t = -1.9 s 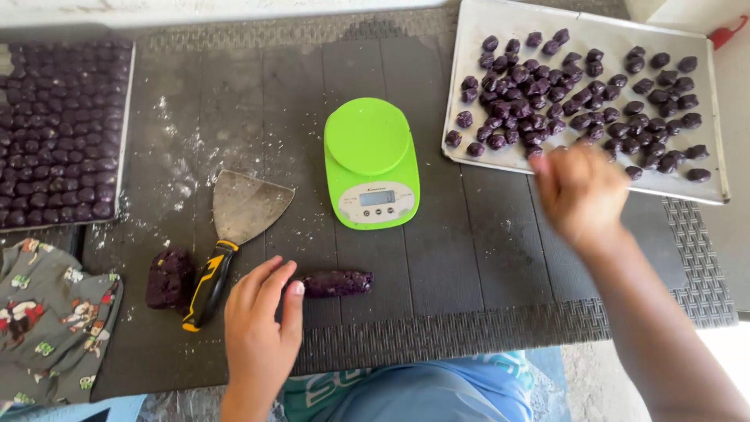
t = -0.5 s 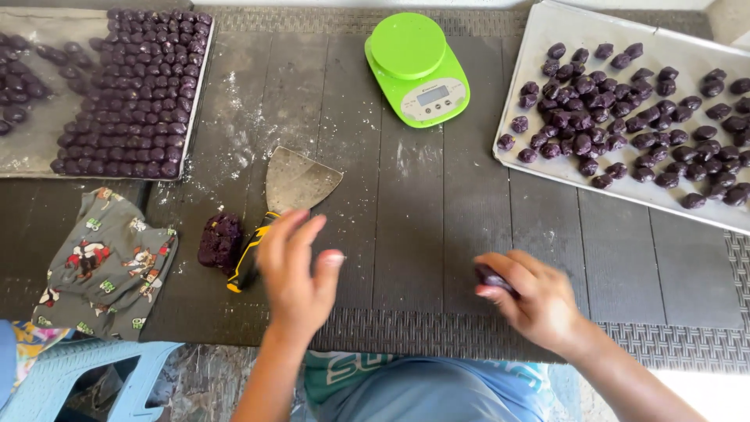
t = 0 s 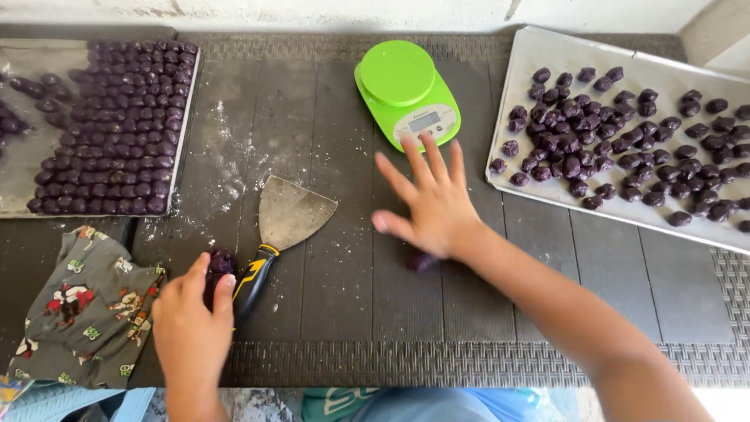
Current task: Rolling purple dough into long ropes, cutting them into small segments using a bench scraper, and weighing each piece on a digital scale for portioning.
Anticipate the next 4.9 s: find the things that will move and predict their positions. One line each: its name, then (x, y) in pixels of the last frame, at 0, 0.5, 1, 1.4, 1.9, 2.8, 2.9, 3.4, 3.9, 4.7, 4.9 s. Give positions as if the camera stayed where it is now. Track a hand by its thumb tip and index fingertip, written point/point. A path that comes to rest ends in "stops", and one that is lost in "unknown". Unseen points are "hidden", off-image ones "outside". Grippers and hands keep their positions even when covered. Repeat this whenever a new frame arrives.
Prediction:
purple dough log: (429, 253) (437, 218) (437, 218) (437, 218) (429, 256) (426, 238) (435, 249) (467, 321) (486, 310) (521, 286) (521, 285)
purple dough lump: (218, 272) (214, 276) (320, 216) (443, 225) hidden hidden hidden hidden hidden hidden hidden
round metal flour pan: hidden hidden hidden hidden hidden hidden hidden hidden (104, 293) (84, 277) (95, 289)
left hand: (225, 280)/(202, 256) (225, 273)/(201, 258) (336, 234)/(315, 184) (430, 242)/(414, 169) (343, 286)/(345, 264) (337, 293)/(350, 276) (339, 292)/(352, 275) (401, 381)/(406, 378) (408, 359)/(403, 371) (100, 308)/(70, 313) (121, 315)/(112, 324)
right hand: (374, 220)/(378, 157) (592, 196)/(582, 153) (612, 264)/(588, 205) (523, 227)/(516, 202) (387, 241)/(397, 194) (357, 220)/(355, 164) (376, 266)/(372, 202) (439, 371)/(437, 311) (469, 332)/(474, 292) (474, 300)/(491, 268) (473, 298)/(491, 270)

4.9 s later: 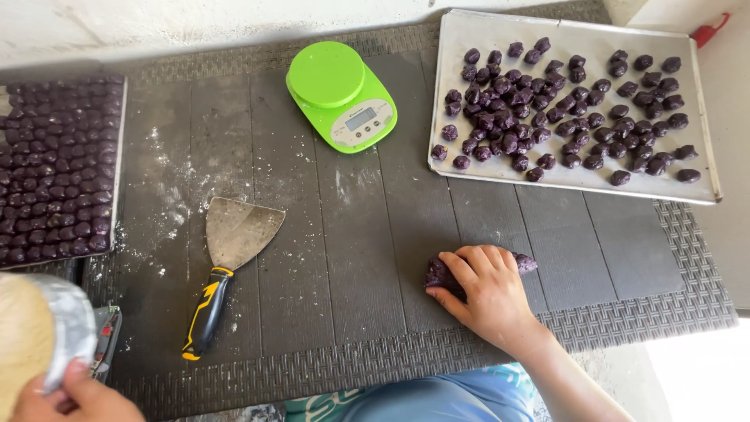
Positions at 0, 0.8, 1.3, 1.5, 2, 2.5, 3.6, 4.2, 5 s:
purple dough log: (478, 268) (489, 255) (454, 229) (337, 252) (325, 264) (312, 264) (304, 269) (329, 258) (330, 245)
round metal flour pan: (33, 342) (328, 248) (326, 252) (322, 254) (324, 253) (328, 256) (329, 253) (334, 251) (327, 249)
left hand: (75, 362)/(67, 372) (350, 321)/(342, 313) (352, 326)/(345, 312) (349, 328)/(345, 313) (348, 328)/(346, 318) (348, 330)/(346, 321) (347, 328)/(345, 321) (348, 329)/(345, 321) (339, 309)/(308, 287)
right hand: (430, 289)/(444, 258) (522, 228)/(500, 217) (440, 230)/(442, 209) (329, 266)/(327, 238) (349, 282)/(333, 244) (329, 258)/(305, 226) (307, 284)/(265, 251) (351, 279)/(329, 270) (333, 262)/(328, 208)

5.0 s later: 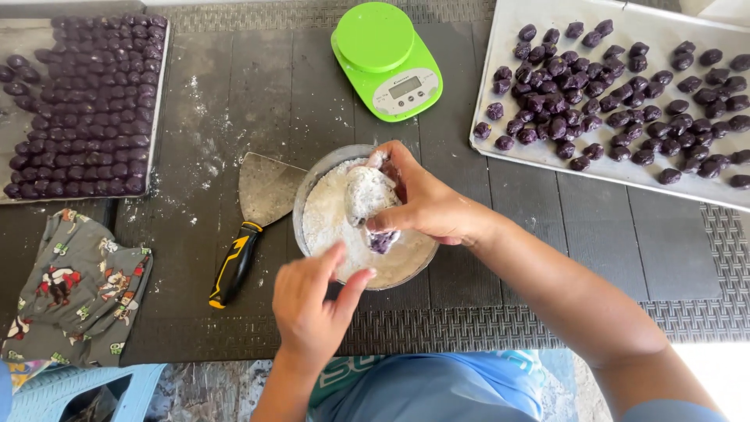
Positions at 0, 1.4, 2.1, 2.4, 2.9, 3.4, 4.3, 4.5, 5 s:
purple dough log: (373, 207) (370, 218) (358, 222) (385, 207) (369, 201) (396, 214) (412, 216) (403, 205) (407, 190)
left hand: (371, 274)/(343, 249) (355, 221)/(347, 204) (321, 210)/(324, 197) (434, 234)/(391, 160) (350, 201)/(361, 184) (447, 222)/(413, 162) (444, 218)/(418, 166) (439, 214)/(418, 183) (427, 203)/(417, 136)
right hand: (369, 227)/(369, 173) (331, 215)/(330, 186) (356, 189)/(347, 136) (379, 142)/(339, 174) (406, 145)/(352, 175) (388, 142)/(344, 160) (404, 166)/(372, 165) (390, 162)/(379, 175) (410, 115)/(341, 139)

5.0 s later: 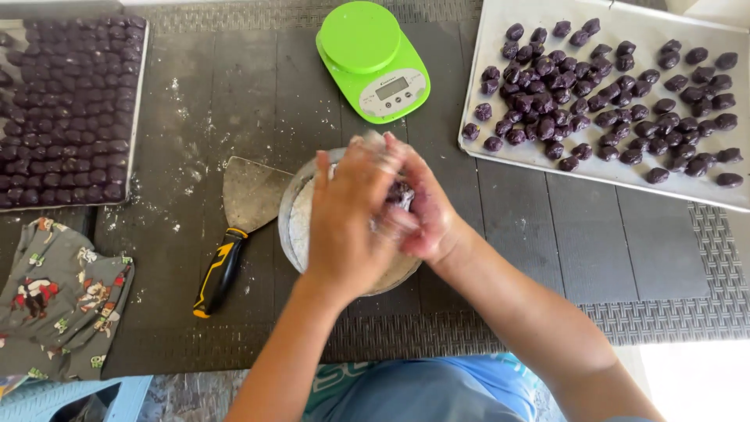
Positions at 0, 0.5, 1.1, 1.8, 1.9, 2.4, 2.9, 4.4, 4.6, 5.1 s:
purple dough log: (393, 199) (381, 216) (403, 213) (397, 205) (401, 207) (365, 227) (415, 229) (506, 279) (495, 297) (503, 264)
round metal flour pan: (353, 222) (353, 222) (353, 222) (353, 222) (353, 222) (353, 222) (353, 222) (364, 225) (336, 201) (192, 52)
left hand: (413, 214)/(401, 145) (362, 196)/(385, 166) (445, 233)/(431, 189) (435, 209)/(402, 147) (439, 212)/(403, 156) (295, 203)/(349, 184) (442, 228)/(442, 197) (368, 285)/(354, 304) (343, 271)/(340, 286) (197, 108)/(211, 99)
right hand: (395, 122)/(325, 146) (410, 128)/(329, 159) (372, 160)/(385, 171) (399, 149)/(370, 137) (398, 156)/(362, 149) (488, 127)/(381, 179) (406, 187)/(387, 180) (482, 273)/(498, 224) (454, 309)/(492, 265) (484, 247)/(490, 260)

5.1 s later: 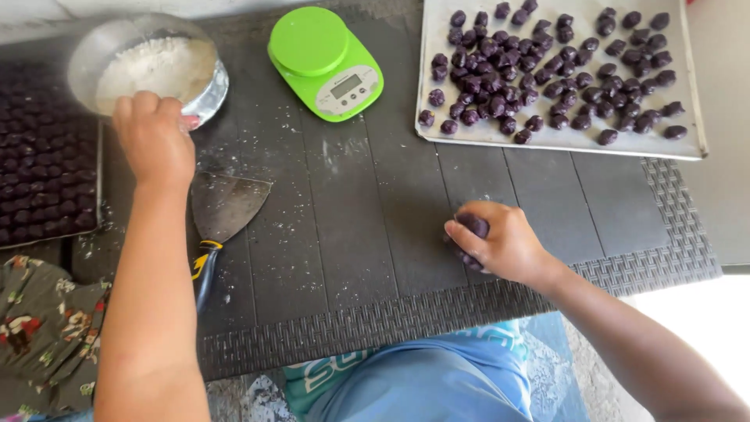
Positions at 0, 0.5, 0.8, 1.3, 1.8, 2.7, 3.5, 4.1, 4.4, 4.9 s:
purple dough log: (470, 238) (380, 223) (383, 216) (352, 170) (376, 229) (362, 271) (372, 203) (387, 233) (381, 200) (390, 190)
left hand: (163, 127)/(174, 116) (302, 279)/(299, 259) (281, 273)/(283, 255) (282, 275)/(286, 259) (282, 275)/(288, 260) (429, 312)/(399, 244) (375, 153)/(341, 120) (413, 257)/(388, 198) (389, 170)/(354, 127) (382, 146)/(361, 106)
right hand: (451, 224)/(458, 236) (344, 243)/(346, 165) (322, 211)/(326, 140) (271, 149)/(285, 76) (349, 275)/(349, 222) (377, 275)/(364, 231) (375, 157)/(376, 99) (389, 236)/(386, 193) (365, 178)/(348, 133) (374, 147)/(383, 97)

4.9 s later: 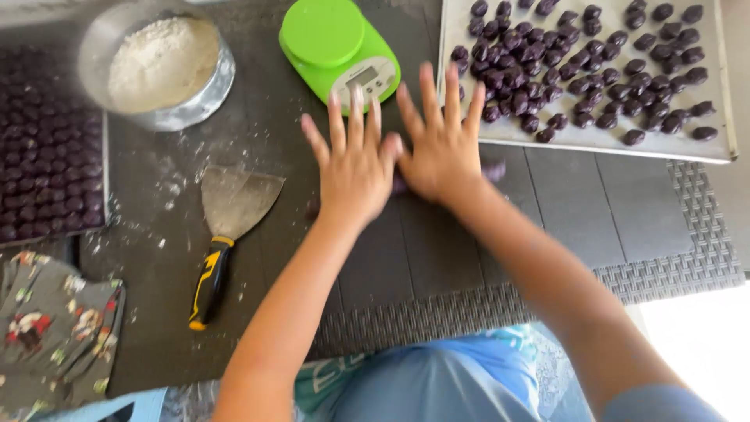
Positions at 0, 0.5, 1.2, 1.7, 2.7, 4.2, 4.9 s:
purple dough log: (404, 186) (424, 269) (424, 269) (424, 269) (423, 293) (438, 249) (436, 203)
round metal flour pan: (157, 63) (157, 63) (241, 160) (103, 350) (85, 332) stops
left hand: (397, 140)/(375, 98) (312, 195)/(298, 216) (245, 213)/(245, 223) (160, 406)/(165, 409) (424, 337)/(405, 277) (373, 248)/(341, 199) (424, 210)/(398, 154)
right hand: (388, 141)/(398, 88) (471, 320)/(470, 269) (463, 289)/(472, 245) (447, 296)/(449, 255) (424, 318)/(415, 276) (495, 204)/(542, 150) (446, 191)/(459, 140)

